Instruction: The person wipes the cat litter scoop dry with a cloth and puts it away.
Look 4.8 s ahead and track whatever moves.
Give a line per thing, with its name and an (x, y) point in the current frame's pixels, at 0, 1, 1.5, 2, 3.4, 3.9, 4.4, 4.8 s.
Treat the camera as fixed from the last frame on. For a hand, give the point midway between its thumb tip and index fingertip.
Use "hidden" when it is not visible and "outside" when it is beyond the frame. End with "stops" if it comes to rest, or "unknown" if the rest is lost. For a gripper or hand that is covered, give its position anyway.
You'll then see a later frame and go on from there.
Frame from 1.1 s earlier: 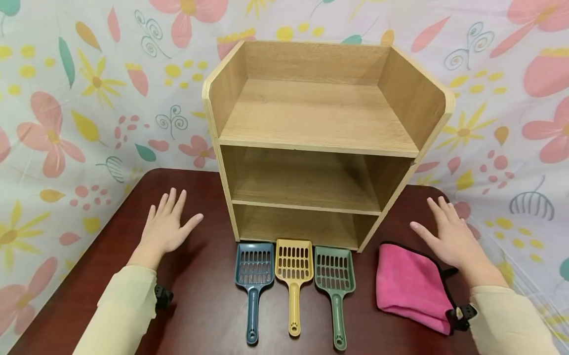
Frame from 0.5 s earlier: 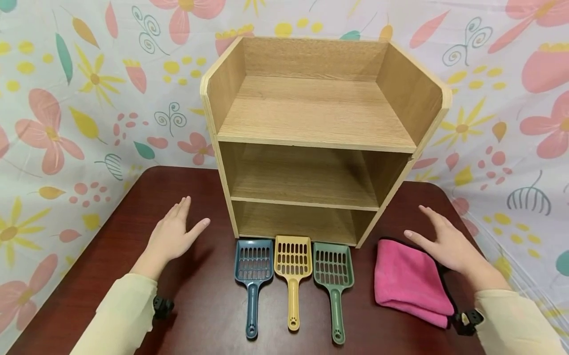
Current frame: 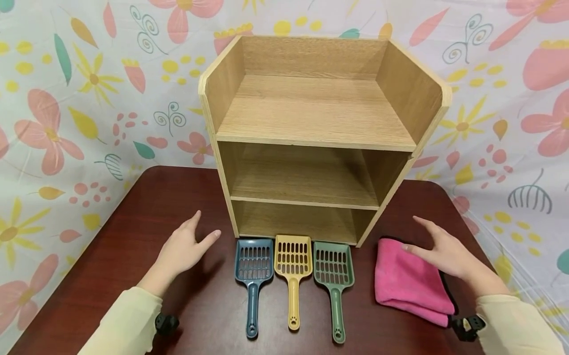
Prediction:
blue cat litter scoop: (254, 275) (254, 275) (254, 275) (254, 275) (245, 271) (246, 262) (256, 258) (264, 255)
pink cloth with black trim: (412, 280) (412, 280) (412, 280) (409, 282) hidden hidden hidden (415, 261)
left hand: (218, 221) (240, 261) (248, 285) (260, 289) (253, 284) (253, 283) (259, 282) (263, 277)

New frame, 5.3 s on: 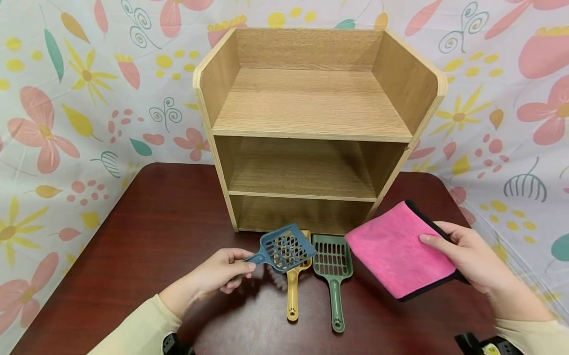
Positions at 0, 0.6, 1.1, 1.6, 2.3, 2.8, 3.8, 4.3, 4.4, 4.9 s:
blue cat litter scoop: (277, 251) (301, 256) (308, 254) (302, 254) (306, 245) (306, 245) (308, 257) (310, 251) (311, 252) (312, 256)
pink cloth with black trim: (403, 249) (376, 245) (357, 252) (340, 260) (340, 252) (340, 251) (340, 262) (351, 258) (351, 259) (341, 260)
left hand: (267, 265) (282, 269) (290, 268) (293, 266) (296, 250) (297, 250) (303, 257) (293, 249) (293, 249) (306, 254)
right hand: (425, 236) (396, 233) (367, 245) (346, 248) (348, 227) (347, 224) (325, 240) (342, 232) (343, 232) (328, 238)

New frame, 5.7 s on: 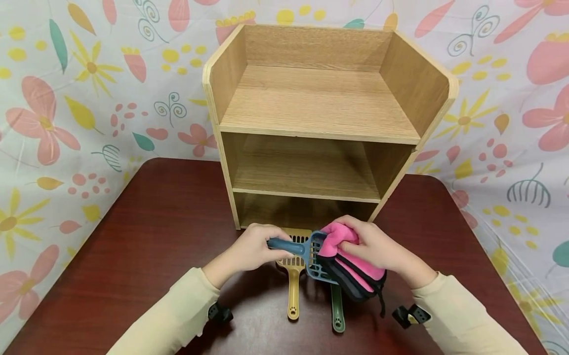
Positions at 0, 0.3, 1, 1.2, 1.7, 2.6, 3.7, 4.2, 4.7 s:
blue cat litter scoop: (314, 254) (314, 256) (314, 249) (312, 247) (309, 240) (311, 232) (313, 233) stops
pink cloth with black trim: (349, 261) (343, 261) (349, 256) (344, 254) (340, 251) (341, 246) (344, 239) stops
left hand: (302, 251) (309, 254) (300, 246) (299, 245) (297, 242) (302, 239) (307, 248) stops
right hand: (342, 236) (331, 239) (350, 228) (351, 227) (353, 227) stops

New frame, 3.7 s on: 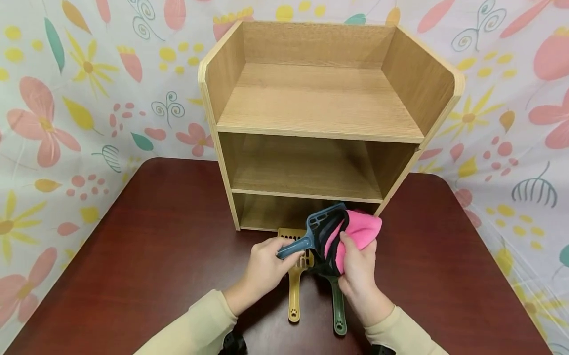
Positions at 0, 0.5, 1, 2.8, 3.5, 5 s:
blue cat litter scoop: (314, 235) (315, 232) (316, 235) (318, 254) (315, 251) (314, 249)
pink cloth with black trim: (346, 240) (346, 237) (347, 240) (350, 259) (348, 256) (360, 254)
left hand: (308, 250) (312, 247) (311, 249) (303, 258) (301, 254) (296, 252)
right hand: (360, 229) (358, 227) (359, 228) (352, 249) (350, 245) (362, 242)

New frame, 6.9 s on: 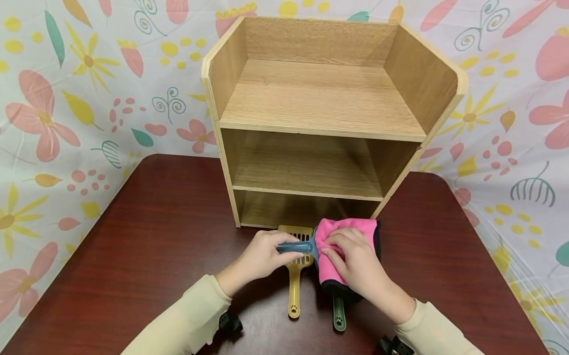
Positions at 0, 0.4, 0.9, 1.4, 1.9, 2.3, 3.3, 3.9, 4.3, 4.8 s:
blue cat litter scoop: (312, 247) (311, 242) (317, 243) (319, 242) (322, 241) (318, 240) (297, 204) (281, 150) (267, 127) (253, 109)
pink cloth with black trim: (347, 251) (342, 248) (345, 246) (349, 246) (358, 246) (366, 244) (383, 255) stops
left hand: (310, 250) (304, 247) (308, 249) (308, 249) (299, 249) (293, 246) (259, 217) (239, 171) (233, 150) (234, 131)
right hand: (333, 248) (339, 240) (354, 226) (358, 226) (363, 228) (373, 226) (394, 236) stops

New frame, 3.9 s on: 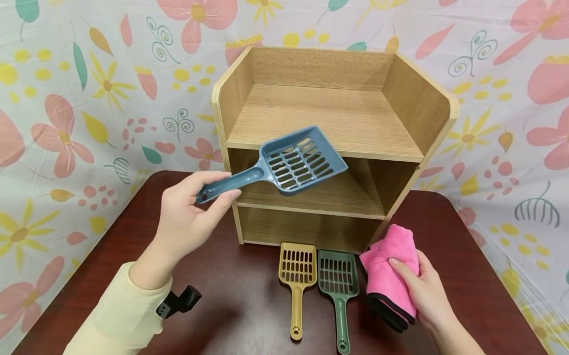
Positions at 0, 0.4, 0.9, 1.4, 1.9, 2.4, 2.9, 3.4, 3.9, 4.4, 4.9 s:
blue cat litter scoop: (284, 167) (271, 145) (258, 128) (261, 129) (264, 121) (264, 111) (264, 104) (264, 100) stops
left hand: (244, 186) (238, 166) (239, 149) (258, 164) (268, 157) (269, 141) (268, 129) (266, 128) (253, 158) (251, 187) (260, 209)

